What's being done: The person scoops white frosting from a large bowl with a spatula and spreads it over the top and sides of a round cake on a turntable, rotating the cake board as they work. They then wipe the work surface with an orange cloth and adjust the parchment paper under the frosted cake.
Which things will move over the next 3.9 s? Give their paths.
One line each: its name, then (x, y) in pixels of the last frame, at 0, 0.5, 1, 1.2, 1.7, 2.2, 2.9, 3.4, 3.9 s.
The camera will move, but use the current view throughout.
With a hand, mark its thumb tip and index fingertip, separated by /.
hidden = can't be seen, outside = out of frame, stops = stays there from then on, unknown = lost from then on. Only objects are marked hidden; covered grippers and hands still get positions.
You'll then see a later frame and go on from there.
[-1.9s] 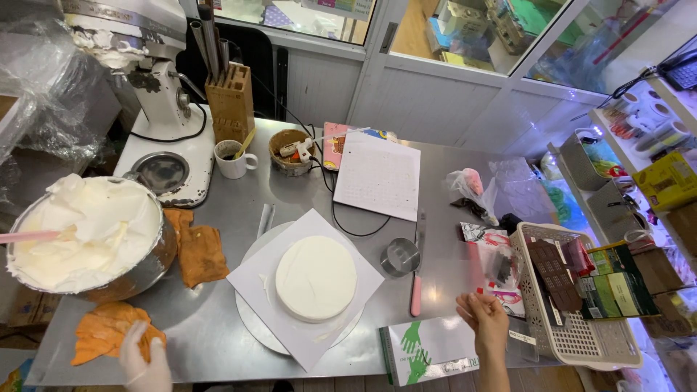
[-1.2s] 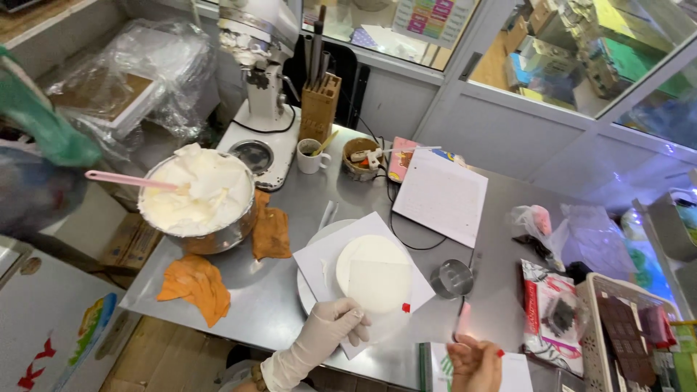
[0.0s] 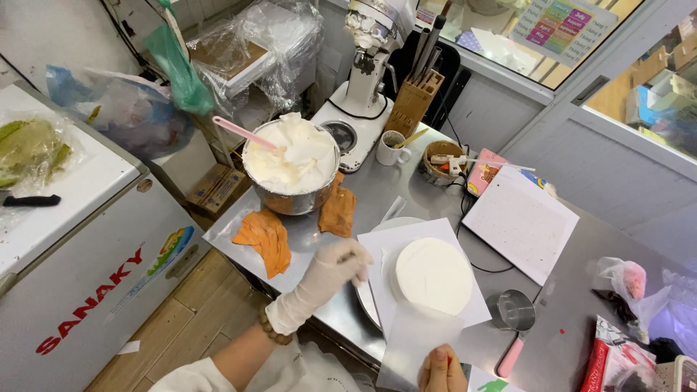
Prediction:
clear plastic scraper sheet: (417, 346) (393, 347) (518, 368) (485, 352) (473, 340) (446, 329) (451, 339) (443, 340) (294, 212)
white frosted cake on square board: (432, 278) (432, 278) (432, 278) (432, 278) (432, 270) (422, 260) (423, 278) (429, 264) (409, 257)
round white turntable: (412, 283) (412, 283) (412, 283) (412, 283) (412, 280) (415, 280) (410, 278) (409, 280) (390, 268)
left hand: (368, 263)/(366, 273) (384, 304)/(377, 301) (291, 252)/(276, 221) (317, 275)/(302, 250) (333, 274)/(365, 300) (318, 256)/(354, 273) (340, 279)/(376, 313) (315, 253)/(360, 265) (321, 269)/(368, 293)
right hand: (443, 349)/(429, 363) (414, 345)/(405, 360) (537, 386)/(518, 383) (509, 354)/(512, 348) (479, 328)/(481, 323) (458, 323)/(459, 317) (464, 337)/(465, 329) (457, 340)/(458, 333) (309, 234)/(293, 214)

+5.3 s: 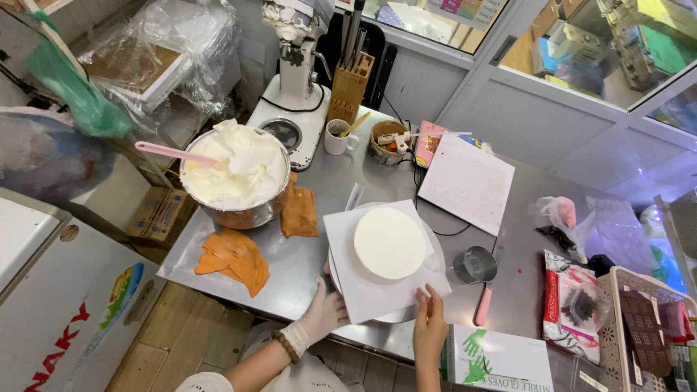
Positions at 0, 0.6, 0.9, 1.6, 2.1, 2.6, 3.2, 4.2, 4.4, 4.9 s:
clear plastic scraper sheet: (431, 278) (414, 308) (408, 304) (399, 308) (404, 294) (394, 303) (450, 319) (390, 259) (395, 233) (391, 236)
white frosted cake on square board: (389, 244) (390, 258) (396, 250) (382, 256) (391, 244) (377, 254) (404, 250) (397, 247) (402, 252) (399, 257)
left hand: (317, 278)/(352, 293) (318, 272)/(358, 293) (299, 256)/(334, 265) (307, 268)/(345, 282) (307, 267)/(348, 282) (286, 259)/(324, 265) (299, 258)/(341, 270) (291, 274)/(339, 286) (284, 266)/(330, 271) (294, 276)/(338, 288)
right hand: (425, 299)/(429, 288) (402, 330)/(409, 316) (397, 322)/(407, 309) (385, 328)/(402, 317) (390, 314)/(406, 307) (382, 325)/(400, 316) (453, 341)/(449, 334) (418, 259)/(403, 247) (409, 235)/(396, 219) (411, 241)/(395, 228)

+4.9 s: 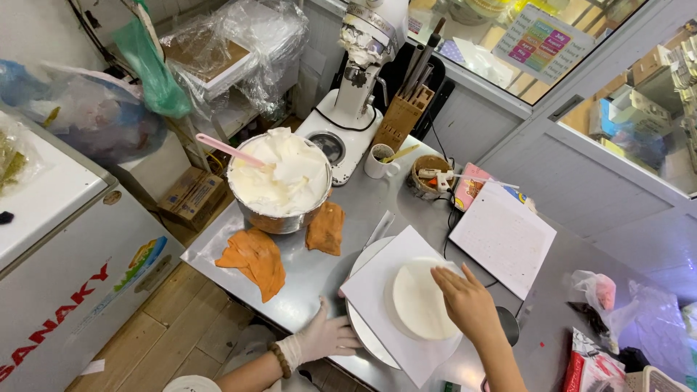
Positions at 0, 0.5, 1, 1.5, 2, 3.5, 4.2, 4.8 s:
clear plastic scraper sheet: (427, 278) (427, 289) (418, 286) (415, 285) (414, 285) (439, 318) (442, 303) (459, 309)
white frosted cake on square board: (427, 298) (425, 307) (418, 302) (413, 294) (416, 285) (413, 294) (418, 284) (405, 290)
left hand: (318, 290)/(357, 313) (311, 270)/(350, 284) (317, 278)/(356, 302) (308, 275)/(347, 289) (309, 278)/(349, 296) (321, 252)/(357, 269) (300, 260)/(338, 273) (313, 269)/(353, 290)
right hand: (447, 289)/(433, 270) (452, 303)/(434, 281) (449, 302)/(425, 282) (443, 299)/(418, 280) (443, 298)/(416, 282) (451, 323)/(460, 316) (453, 308)/(464, 300) (467, 312)/(476, 304)

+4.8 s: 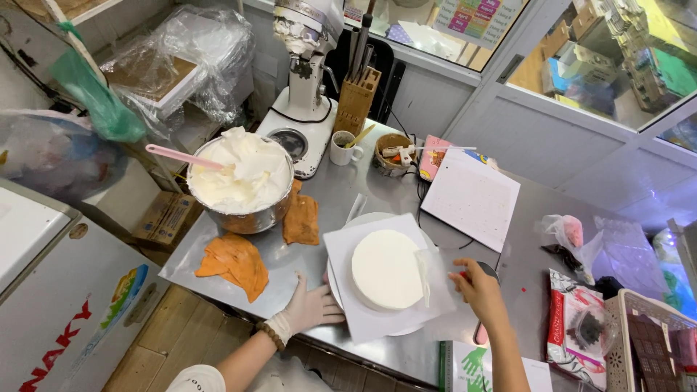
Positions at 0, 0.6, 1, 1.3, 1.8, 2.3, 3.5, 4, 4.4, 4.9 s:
clear plastic scraper sheet: (438, 277) (409, 262) (450, 270) (435, 303) (418, 316) (399, 315) (404, 304) (444, 357) (401, 297) (336, 204)
white frosted cake on square board: (388, 270) (380, 267) (381, 268) (388, 273) (398, 261) (384, 260) (385, 257) (394, 271) (405, 264) (417, 253)
round white turntable: (386, 274) (381, 278) (380, 277) (382, 275) (380, 276) (384, 278) (383, 275) (382, 273) (388, 274) (393, 263)
left hand: (295, 268)/(338, 281) (282, 266)/(325, 280) (283, 269)/(328, 283) (310, 284)/(351, 313) (322, 278)/(357, 301) (310, 277)/(350, 297) (283, 264)/(327, 271) (306, 264)/(339, 278) (328, 280)/(345, 295) (276, 276)/(279, 265)
right hand: (445, 277)/(452, 269) (420, 257)/(420, 253) (456, 298)/(463, 279) (431, 331)/(434, 319) (406, 333)/(414, 321) (387, 333)/(392, 328) (389, 324)/(396, 320) (440, 373)/(443, 371) unknown

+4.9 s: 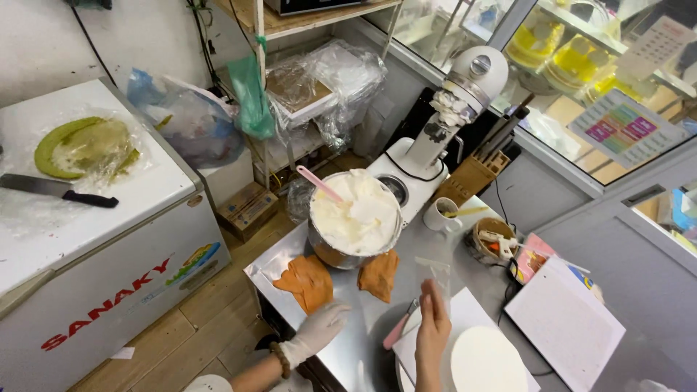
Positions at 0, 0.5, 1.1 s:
clear plastic scraper sheet: (433, 279) (399, 239) (423, 241)
left hand: (345, 321)/(349, 308) (299, 296)/(308, 267) (296, 279)/(311, 267)
right hand: (431, 297)/(433, 280) (402, 256)/(405, 243) (425, 248)/(425, 246)

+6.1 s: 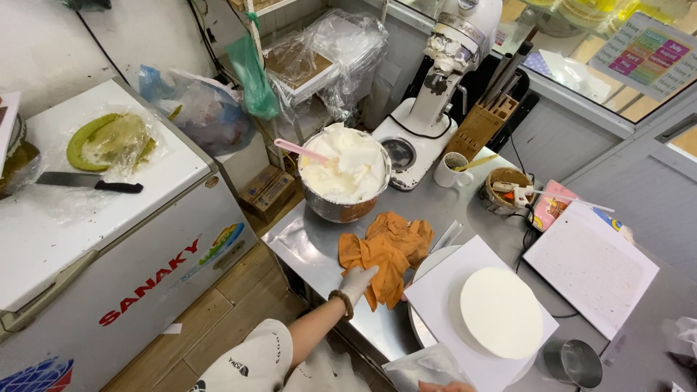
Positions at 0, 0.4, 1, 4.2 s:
clear plastic scraper sheet: hidden (435, 369) (418, 316) hidden
large orange cloth: (372, 267) (378, 263) (384, 330) (377, 239)
left hand: (375, 267)/(369, 277) (368, 265)/(354, 262) (407, 333)/(412, 338) (405, 276)/(402, 266)

